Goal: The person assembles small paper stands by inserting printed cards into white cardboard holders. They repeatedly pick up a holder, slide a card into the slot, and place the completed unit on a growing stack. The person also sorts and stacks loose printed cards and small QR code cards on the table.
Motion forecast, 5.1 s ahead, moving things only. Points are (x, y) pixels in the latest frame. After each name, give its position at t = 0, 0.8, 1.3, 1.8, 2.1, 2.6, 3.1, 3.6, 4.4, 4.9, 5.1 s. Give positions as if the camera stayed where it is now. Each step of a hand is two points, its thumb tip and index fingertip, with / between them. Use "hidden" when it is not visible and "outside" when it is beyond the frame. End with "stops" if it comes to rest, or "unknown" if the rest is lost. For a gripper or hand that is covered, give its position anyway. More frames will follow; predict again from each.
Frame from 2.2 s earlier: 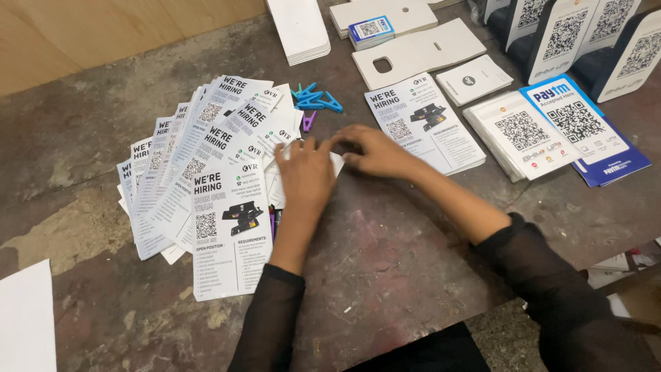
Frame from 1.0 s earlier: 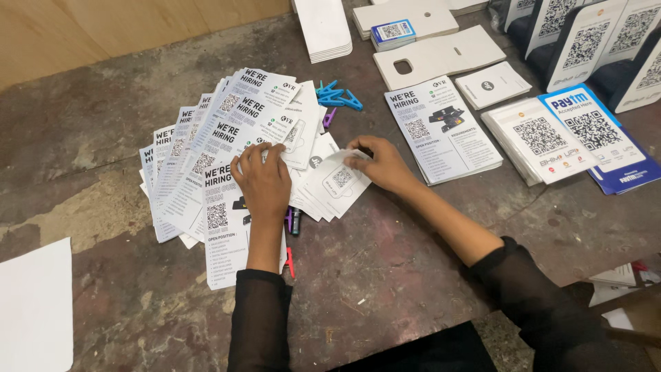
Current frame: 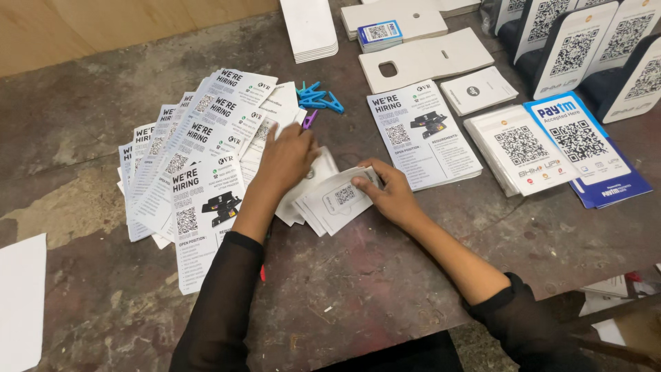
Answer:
bunch of small white QR code cards: (341, 197) (346, 167) (341, 177) (358, 173) (357, 173) (361, 167) (356, 167) (351, 171) (354, 169) (369, 139) (384, 146)
left hand: (317, 152)/(310, 147) (330, 175)/(324, 156) (342, 190)/(319, 166) (300, 175)/(289, 149) (301, 172)/(279, 131) (322, 134)/(305, 135) (335, 172)/(332, 156) (346, 183)/(330, 167) (343, 170)/(337, 155) (338, 144)/(336, 141) (364, 159)/(359, 154)
right hand: (354, 180)/(355, 173) (366, 174)/(370, 149) (355, 184)/(358, 166) (362, 178)/(365, 159) (363, 177)/(364, 158) (367, 174)/(362, 156) (364, 173)/(370, 153) (355, 179)/(359, 158) (364, 173)/(371, 157) (381, 157)/(422, 112) (366, 173)/(410, 113)

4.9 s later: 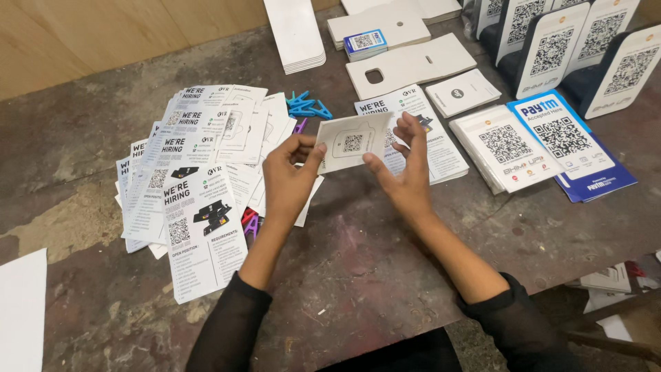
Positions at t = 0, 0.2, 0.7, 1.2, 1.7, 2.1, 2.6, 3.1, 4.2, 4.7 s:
bunch of small white QR code cards: (352, 143) (369, 150) (399, 143) (440, 78) (452, 63) (451, 72) (452, 80) (452, 82) (446, 81) (445, 87)
left hand: (324, 148)/(322, 145) (348, 161)/(344, 156) (387, 172)/(381, 158) (385, 148)/(378, 123) (366, 142)/(360, 124) (367, 144)/(362, 124) (367, 148)/(360, 129) (370, 149)/(361, 133) (372, 149)/(364, 131) (373, 150)/(366, 128)
right hand: (365, 159)/(404, 115) (352, 175)/(393, 117) (374, 172)/(407, 106) (420, 109)/(445, 60) (442, 97)/(464, 51) (438, 102)/(464, 59) (440, 106)/(474, 55) (441, 107)/(471, 63) (476, 113)/(447, 74) (435, 89)/(419, 65)

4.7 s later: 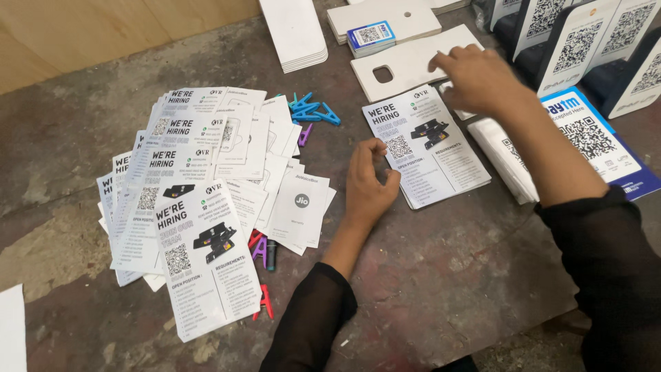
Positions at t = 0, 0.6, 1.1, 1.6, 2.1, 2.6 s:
bunch of small white Jio logo cards: (301, 208) (299, 211) (307, 215) (331, 206) (338, 199) (342, 198)
left hand: (391, 170)/(384, 147) (272, 212)/(254, 188) (278, 206)/(247, 176) (266, 191)/(262, 189) (333, 215)/(328, 211) (316, 209)/(284, 187)
right hand: (451, 97)/(433, 71) (310, 213)/(313, 178) (312, 208)/(320, 192) (340, 204)/(344, 174) (343, 208)/(344, 180) (353, 202)/(368, 159)

